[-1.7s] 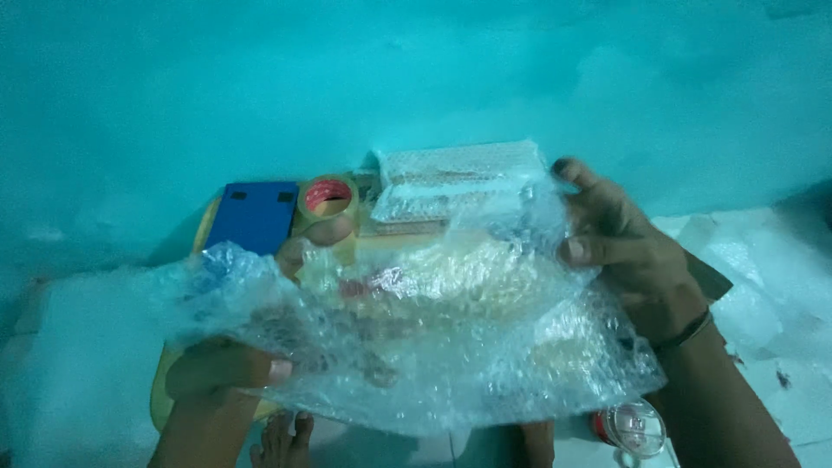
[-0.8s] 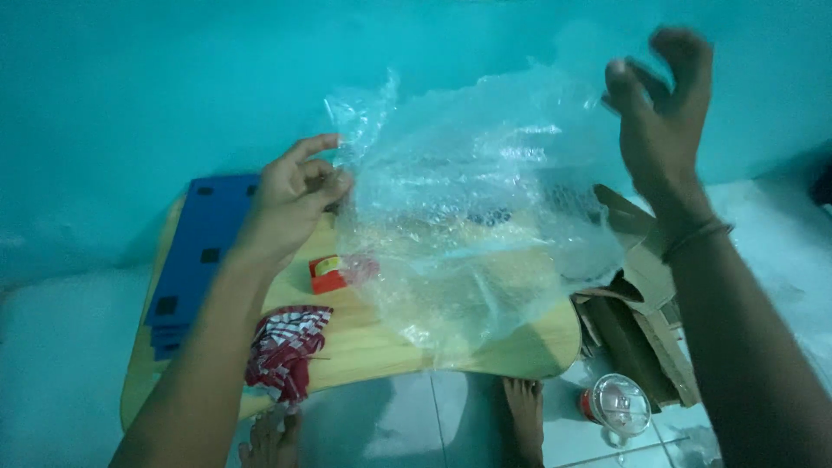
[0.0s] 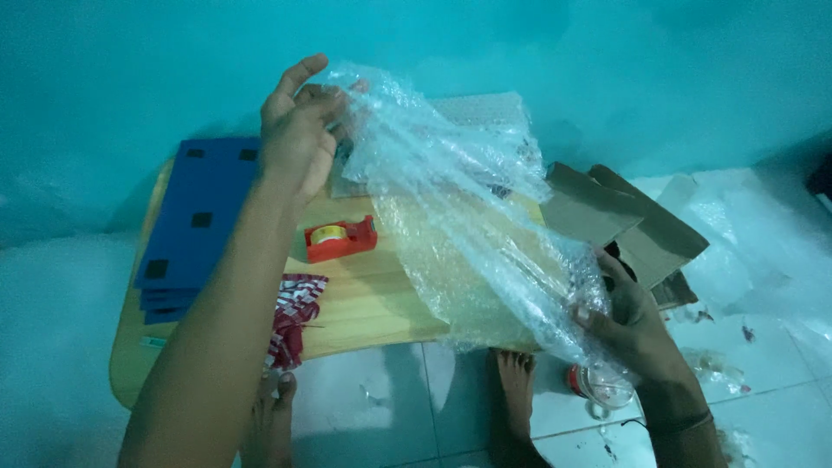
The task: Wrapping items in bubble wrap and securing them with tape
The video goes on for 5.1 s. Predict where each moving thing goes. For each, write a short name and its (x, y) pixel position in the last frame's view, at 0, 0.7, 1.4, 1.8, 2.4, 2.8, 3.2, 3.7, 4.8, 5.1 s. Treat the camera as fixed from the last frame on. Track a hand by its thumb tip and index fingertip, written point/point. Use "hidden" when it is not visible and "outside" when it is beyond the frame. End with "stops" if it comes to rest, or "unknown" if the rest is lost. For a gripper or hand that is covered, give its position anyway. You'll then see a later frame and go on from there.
clear bubble wrap sheet: (468, 221) (476, 237) (484, 248) (490, 242) (488, 236) (487, 232) (484, 236) (478, 234) (484, 230) (485, 228)
left hand: (339, 98)/(324, 62) (480, 340)/(482, 320) (424, 349)/(431, 331) (473, 367)/(478, 345) (459, 361)/(461, 361) (463, 356)/(464, 353) (460, 351)/(458, 348) (464, 360)/(464, 369) (455, 334)/(458, 334) (456, 338)/(457, 338)
right hand: (575, 314)/(585, 255) (576, 278)/(589, 234) (603, 277)/(644, 238) (498, 362)/(490, 332) (487, 343)/(487, 326) (483, 344)/(488, 336) (480, 344)/(488, 336) (479, 340)/(481, 329) (476, 347)/(479, 337) (489, 323)/(492, 316)

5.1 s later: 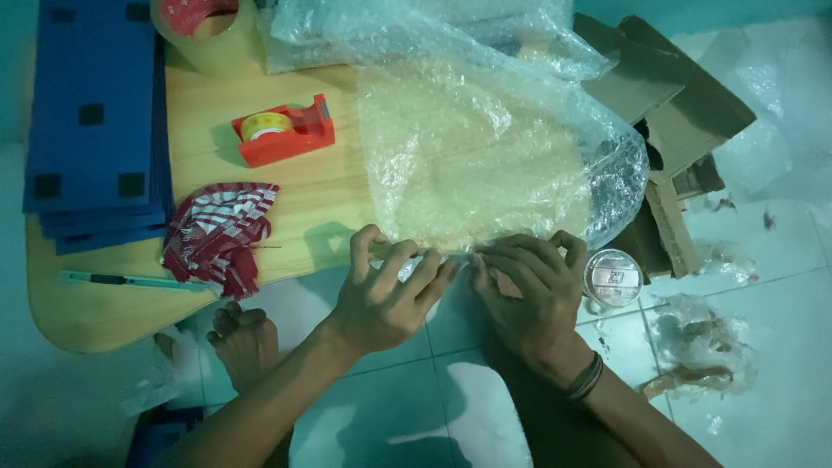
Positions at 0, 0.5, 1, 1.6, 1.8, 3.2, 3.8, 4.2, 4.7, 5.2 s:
clear bubble wrap sheet: (484, 130) (476, 131) (478, 130) (473, 131) (475, 133) (477, 129) (473, 124) (475, 127) (465, 116) (461, 122)
left hand: (442, 267)/(444, 266) (449, 267)/(448, 260) (444, 264)/(441, 265) (439, 267)/(433, 272) (440, 266)/(434, 269) (434, 265)/(433, 268) (434, 278)/(439, 261) (434, 280)/(441, 262) (448, 271)/(449, 261) (455, 269)/(462, 237)
right hand: (482, 251)/(486, 243) (464, 295)/(477, 285) (454, 267)/(465, 258) (463, 261)/(458, 250) (470, 254)/(465, 248) (479, 293)/(470, 256) (471, 286)/(479, 259) (466, 289)/(470, 269) (472, 280)/(474, 261) (471, 289)/(483, 277)

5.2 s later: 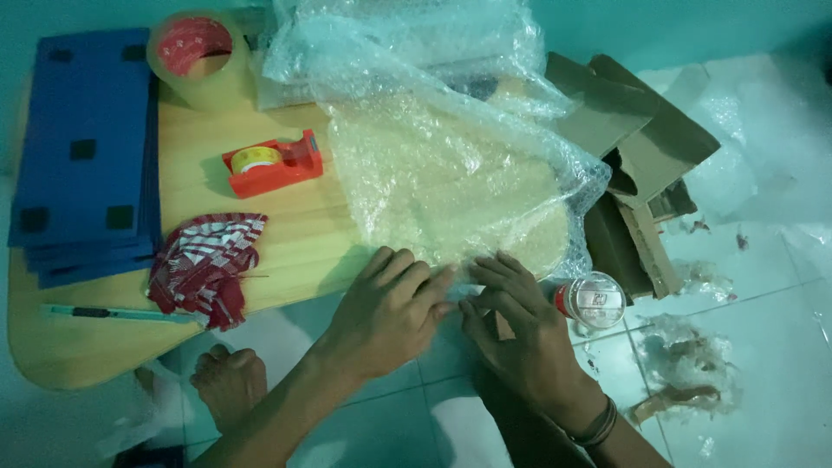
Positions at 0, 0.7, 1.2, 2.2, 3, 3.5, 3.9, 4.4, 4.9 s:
clear bubble wrap sheet: (449, 159) (453, 162) (451, 159) (450, 161) (451, 166) (471, 165) (462, 157) (467, 163) (473, 164)
teal utility knife: (117, 313) (117, 313) (117, 313) (117, 313) (117, 313) (117, 313) (150, 322) (240, 379) (297, 456)
left hand: (446, 302)/(452, 270) (439, 296)/(450, 287) (446, 293)/(453, 291) (429, 291)/(442, 285) (428, 295)/(434, 295) (282, 292)/(279, 278) (142, 336)/(139, 308) (181, 369)/(152, 316) (307, 402)/(300, 389)
right hand: (462, 321)/(474, 309) (470, 316)/(473, 298) (473, 299)/(479, 271) (488, 369)/(478, 353) (457, 332)/(467, 305) (463, 318)/(467, 294) (457, 318)/(457, 296) (465, 316)/(469, 299) (476, 308)/(481, 294)

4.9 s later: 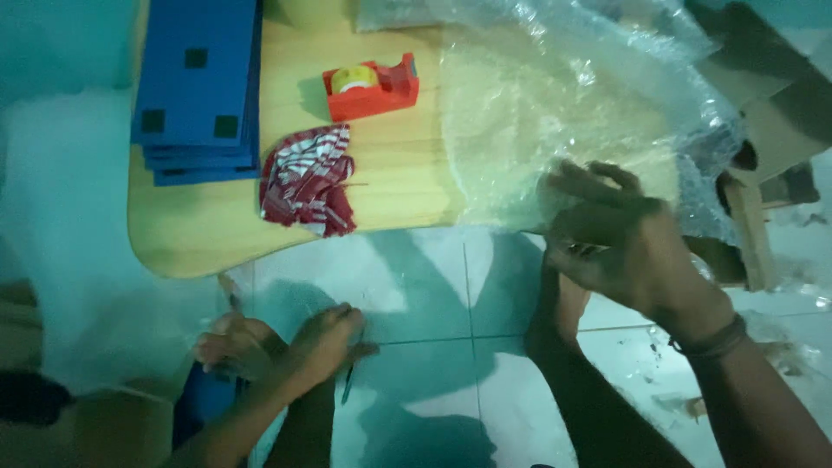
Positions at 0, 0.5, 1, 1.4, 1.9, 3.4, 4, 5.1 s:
teal utility knife: (348, 380) (378, 340) (502, 221) (497, 213) (522, 218) (503, 207) (502, 211) (495, 208)
left hand: (361, 334)/(355, 322) (371, 354)/(364, 354) (490, 232)/(502, 217) (471, 213)/(511, 199) (474, 229)/(502, 204) (508, 221)/(514, 198) (508, 217)/(517, 196) (494, 235)/(507, 196)
right hand: (550, 260)/(559, 246) (549, 267)/(549, 250) (527, 285)/(551, 266) (546, 257)/(549, 192) (536, 251)/(536, 204) (547, 262)/(557, 244) (551, 307)/(547, 290) (502, 322)/(489, 302)

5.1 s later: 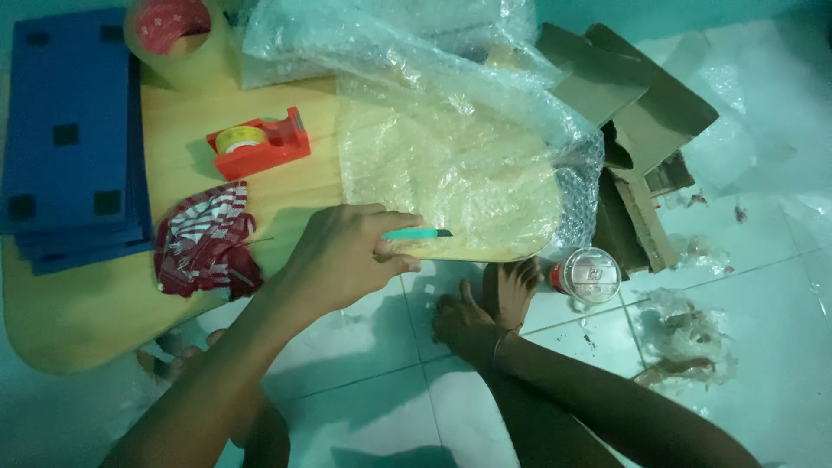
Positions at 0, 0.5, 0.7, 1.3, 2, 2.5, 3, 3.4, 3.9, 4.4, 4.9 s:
teal utility knife: (406, 234) (384, 240) (395, 242) (413, 245) (410, 259) (483, 237) (480, 224) (474, 224) (483, 240) (504, 259) hidden
left hand: (412, 259)/(420, 220) (384, 261)/(398, 232) (403, 285)/(401, 243) (426, 289)/(421, 247) (425, 277)/(432, 249) (478, 263)/(495, 223) (473, 263)/(482, 221) (474, 238)/(484, 220) (476, 247)/(478, 227) (476, 264)/(485, 250) (463, 280)/(464, 262)
right hand: (450, 335)/(435, 318) (489, 321)/(482, 288) (514, 320)/(503, 301) (471, 292)/(471, 264) (466, 305)/(464, 264) (517, 271)/(520, 253) (524, 243)/(525, 239) (541, 255)/(534, 251) (524, 269)/(522, 267) stops

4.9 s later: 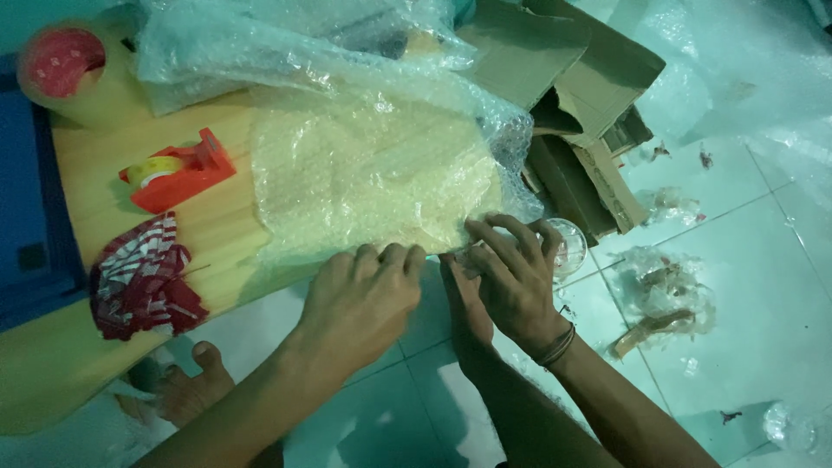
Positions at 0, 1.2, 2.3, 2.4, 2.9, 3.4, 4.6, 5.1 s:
clear bubble wrap sheet: (374, 138) (370, 134) (383, 136) (385, 130) (354, 131) (334, 129) (375, 129) (388, 113)
teal utility knife: hidden (426, 255) (406, 247) (401, 249) (268, 227) (200, 249) outside outside
left hand: (408, 277)/(407, 259) (394, 270)/(403, 239) (389, 258)/(399, 236) (387, 264)/(398, 228) (267, 221)/(271, 210) (210, 260)/(220, 219) (46, 121)/(0, 102) outside
right hand: (462, 252)/(461, 252) (471, 264)/(476, 272) (438, 289)/(437, 251) (457, 295)/(458, 261) (419, 201)/(428, 136) (382, 243)/(374, 166) outside outside

